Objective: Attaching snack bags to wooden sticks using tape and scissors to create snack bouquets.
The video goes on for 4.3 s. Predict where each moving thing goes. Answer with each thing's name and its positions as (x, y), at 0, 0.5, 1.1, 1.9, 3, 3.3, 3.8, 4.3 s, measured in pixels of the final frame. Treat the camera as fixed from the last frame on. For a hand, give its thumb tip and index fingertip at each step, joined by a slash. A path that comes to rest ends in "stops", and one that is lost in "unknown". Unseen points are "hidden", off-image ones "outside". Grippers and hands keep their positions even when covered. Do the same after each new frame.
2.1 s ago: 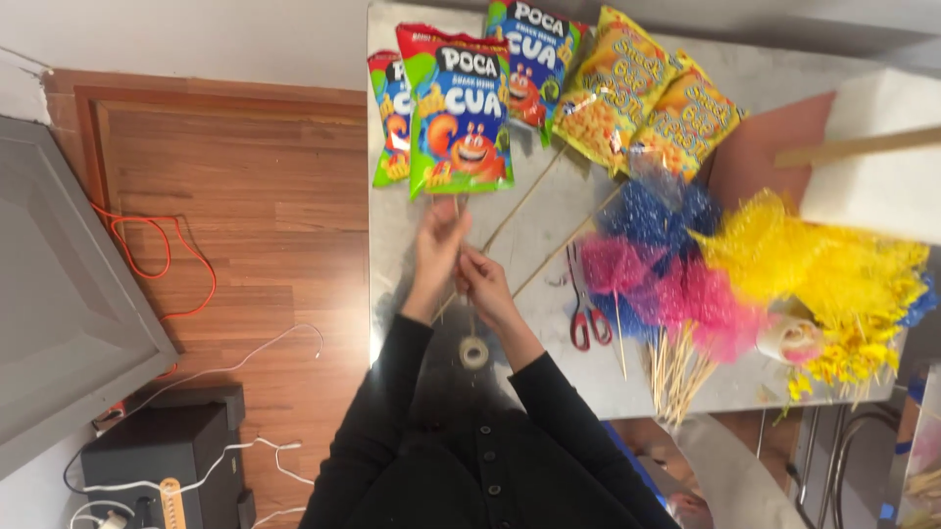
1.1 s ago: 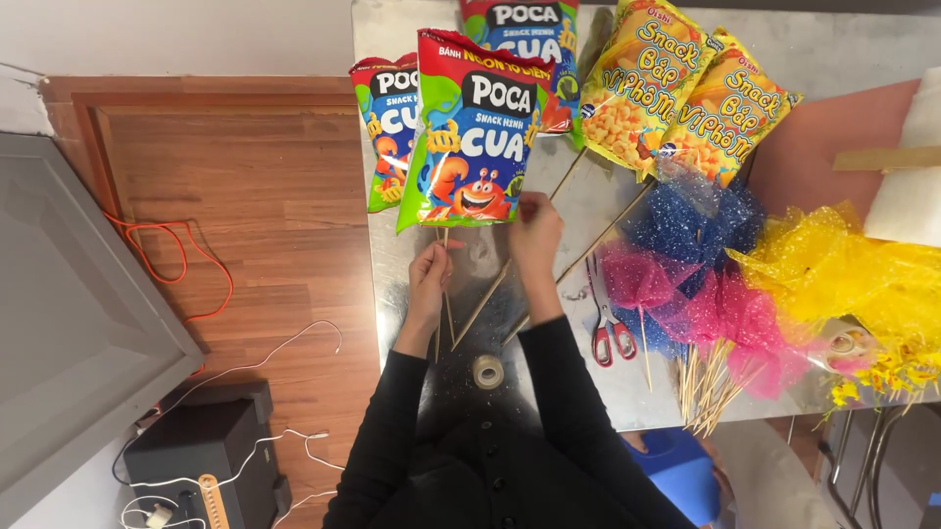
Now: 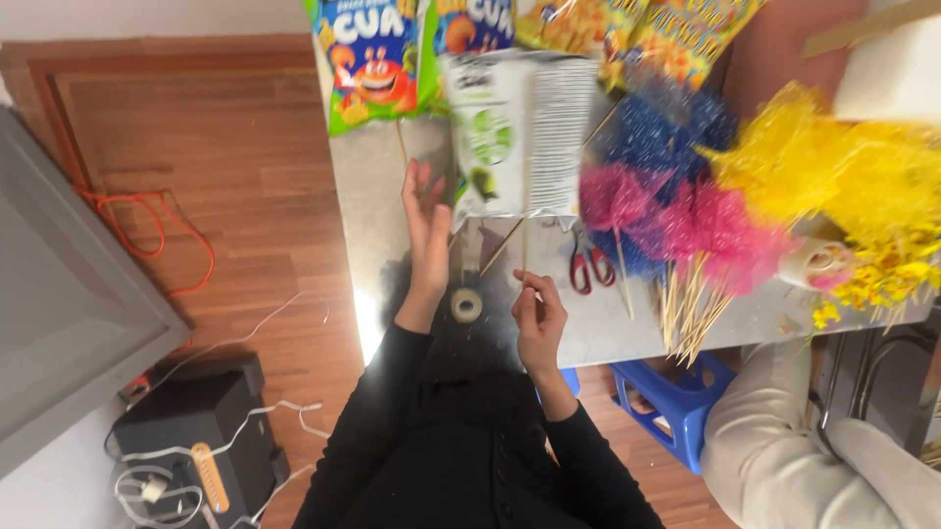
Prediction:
Poca crab snack bag on a stick: (520, 135) (390, 292) (493, 320) (576, 343) (578, 354) (576, 351) (563, 339) (565, 337)
left hand: (441, 202)/(409, 164) (396, 315)/(368, 291) (497, 360)/(470, 319) (526, 359)/(509, 338) (597, 372)/(576, 344) (596, 372)/(574, 342) (581, 366)/(565, 335) (583, 377)/(572, 332)
right hand: (531, 287)/(518, 273) (469, 383)/(458, 374) (547, 369)/(565, 342) (621, 364)/(627, 352) (596, 372)/(592, 364) (600, 375)/(595, 369) (592, 363)/(590, 360) (603, 394)/(599, 382)

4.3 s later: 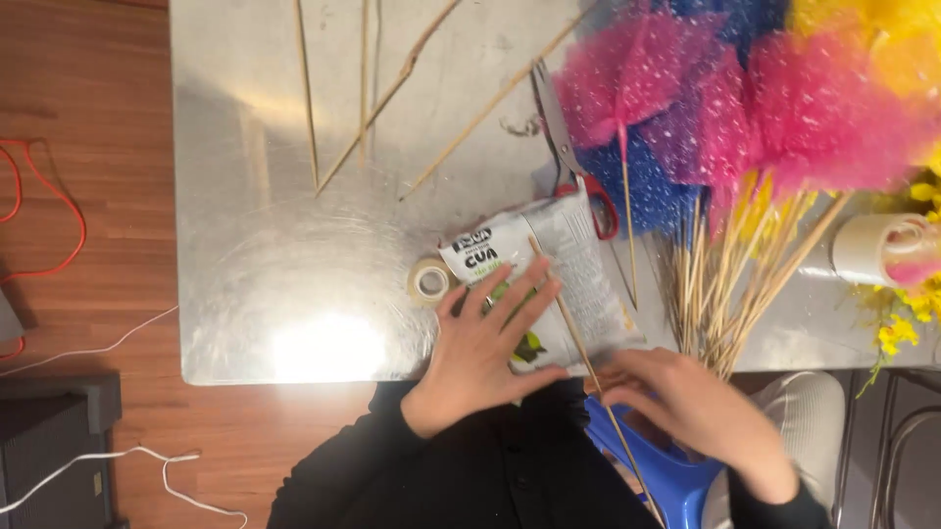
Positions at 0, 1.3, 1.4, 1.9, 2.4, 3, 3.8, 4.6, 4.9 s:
small roll of clear tape: (431, 279) (431, 279) (431, 279) (431, 279) (431, 279) (434, 316) (572, 292) (616, 362) (596, 344)
left hand: (570, 369)/(556, 281) (578, 365)/(581, 298) (577, 368)/(579, 300) (573, 371)/(571, 305) (570, 393)/(567, 322) (450, 344)/(405, 297) (576, 338)/(574, 301) (546, 245)/(537, 251) (527, 225)/(520, 230)
right hand: (601, 407)/(595, 389) (618, 400)/(600, 379) (612, 397)/(596, 386) (605, 385)/(592, 370) (617, 403)/(608, 393) (480, 367)/(467, 346) (568, 328)/(575, 290) (566, 375)/(620, 374) (562, 315)/(612, 357)

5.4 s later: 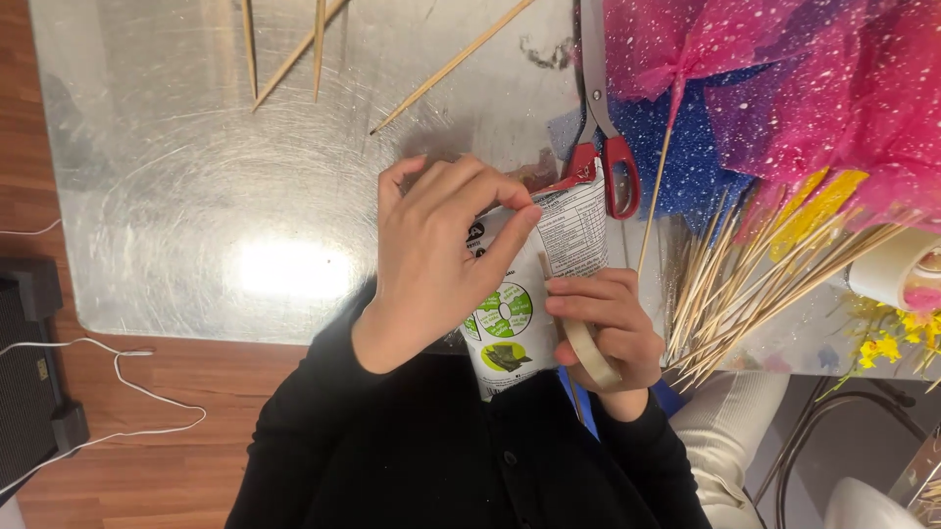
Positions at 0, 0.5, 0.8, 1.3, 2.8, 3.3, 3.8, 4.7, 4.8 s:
Poca crab snack bag on a stick: (529, 279) (529, 279) (529, 279) (527, 276) (507, 289) (501, 292) (505, 288) (512, 273) (512, 274)
small roll of clear tape: (590, 353) (582, 330) (575, 326) (579, 323) (539, 335) (513, 334) (531, 331) (532, 315) (528, 315)
red-handled scissors: (597, 121) (597, 121) (597, 121) (597, 121) (597, 121) (597, 121) (597, 121) (607, 150) (619, 166)
left hand: (535, 204)/(521, 218) (522, 202)/(513, 204) (503, 186)/(512, 187) (536, 294)/(545, 246) (521, 314)/(540, 312) (533, 336)/(533, 308) (557, 376)/(511, 294) (543, 332)/(565, 291) (546, 335)/(542, 282)
right hand: (561, 357)/(603, 355) (554, 329)/(586, 329) (545, 326)/(578, 326) (551, 329)/(581, 320) (625, 364)/(605, 312) (551, 325)/(552, 321) (567, 300)/(562, 292) (611, 216)/(660, 179) (646, 225)/(692, 186)

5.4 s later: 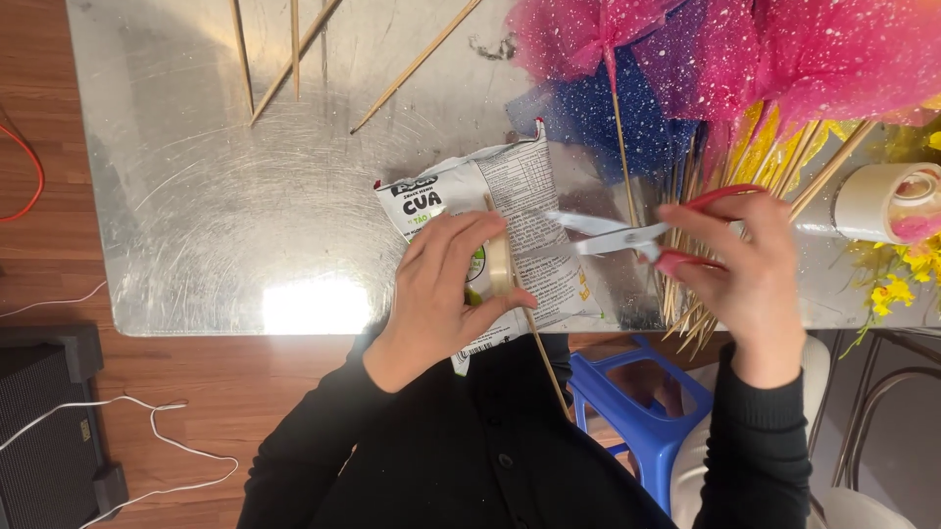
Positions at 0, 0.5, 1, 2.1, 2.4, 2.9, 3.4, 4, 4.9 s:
small roll of clear tape: (500, 266) (510, 260) (511, 263) (511, 290) (516, 332) (511, 341) (517, 349) (540, 270) (575, 230)
red-handled scissors: (647, 237) (590, 230) (582, 228) (562, 157) (554, 144) stops
left hand: (542, 302)/(502, 226) (545, 297)/(508, 220) (542, 306)/(508, 229) (543, 308)/(526, 256) (518, 345)/(533, 309) (518, 353)/(536, 309) (531, 345)/(547, 315) (544, 313)/(515, 261) (481, 264)/(459, 267)
right hand: (653, 255)/(666, 211) (607, 240)/(608, 205) (597, 220)/(596, 199) (586, 227)/(583, 184) (505, 241)/(497, 223) (483, 221)/(484, 204) (477, 205)/(487, 212) (551, 273)/(538, 281) (522, 228)/(576, 230)

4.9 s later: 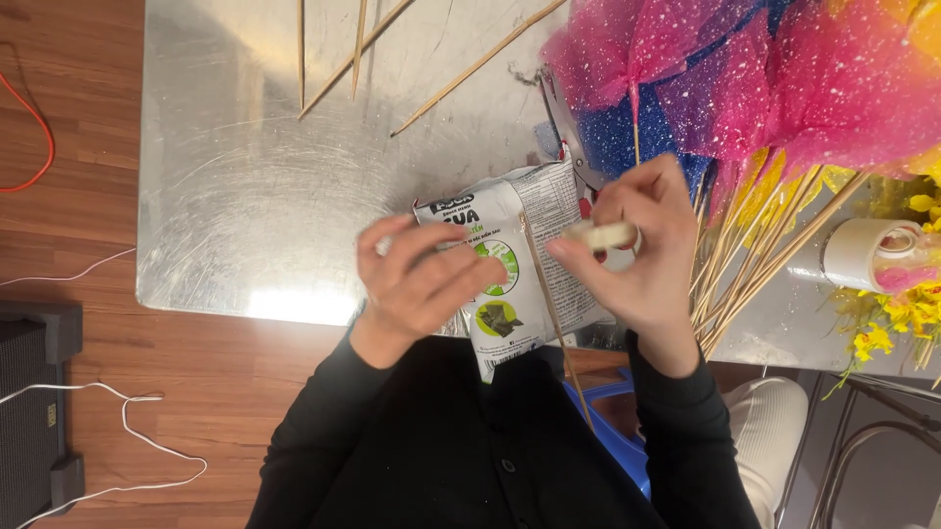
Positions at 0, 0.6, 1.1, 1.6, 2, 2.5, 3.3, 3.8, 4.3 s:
small roll of clear tape: (603, 238) (603, 194) (580, 194) (570, 201) (574, 207) (567, 208) (577, 202) (570, 219) (551, 237)
left hand: (512, 261)/(491, 262) (489, 216)/(485, 241) (487, 211)/(474, 231) (512, 283)/(477, 225) (518, 238)/(512, 207) (509, 275)/(493, 232) (492, 268)/(533, 236) (526, 253)/(540, 196) (532, 250)/(541, 243)
right hand: (553, 232)/(603, 239) (542, 182)/(595, 199) (524, 194)/(582, 201) (517, 198)/(575, 209) (524, 208)/(568, 212) (527, 206)/(575, 202) (561, 203)/(581, 199) (545, 242)/(605, 201) (584, 236)/(617, 213)

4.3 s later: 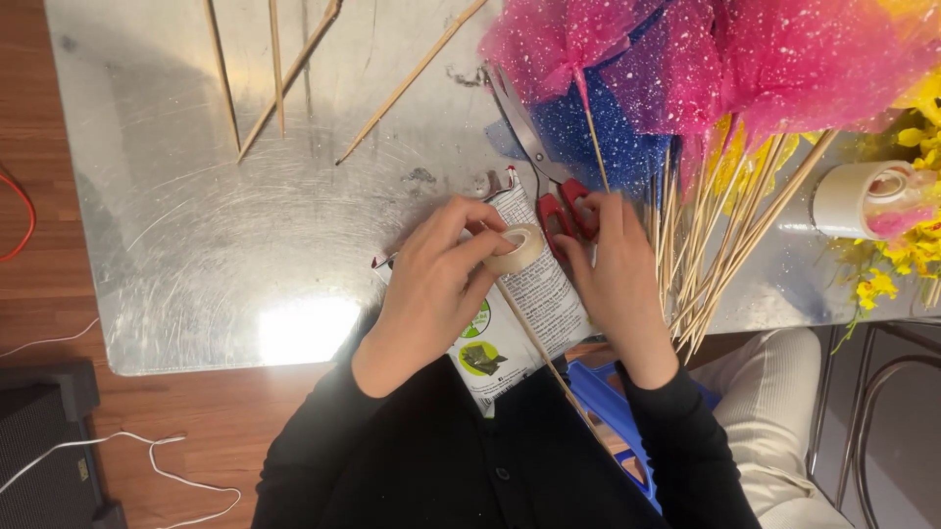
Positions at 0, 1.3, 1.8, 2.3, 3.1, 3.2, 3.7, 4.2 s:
Poca crab snack bag on a stick: (497, 294) (497, 294) (497, 294) (497, 294) (493, 287) (492, 293) (509, 311) (499, 253)
small roll of clear tape: (515, 248) (513, 234) (519, 250) (447, 286) (365, 283) (360, 283) (360, 280) (274, 261)
red-handled scissors: (545, 173) (566, 268) (577, 263) (548, 203) (505, 176) stops
left hand: (498, 263)/(504, 256) (520, 268)/(522, 246) (513, 278)/(512, 266) (482, 306)/(446, 296) (475, 299)/(386, 297) (484, 307)/(375, 298) (452, 278)/(370, 277) (400, 245)/(261, 244)
right hand: (555, 236)/(585, 207) (588, 308)/(592, 273) (598, 294)/(600, 266) (573, 215)/(579, 176) (577, 220)/(580, 194) (584, 237)/(595, 207) (597, 250)/(620, 217) (525, 352)/(515, 348)

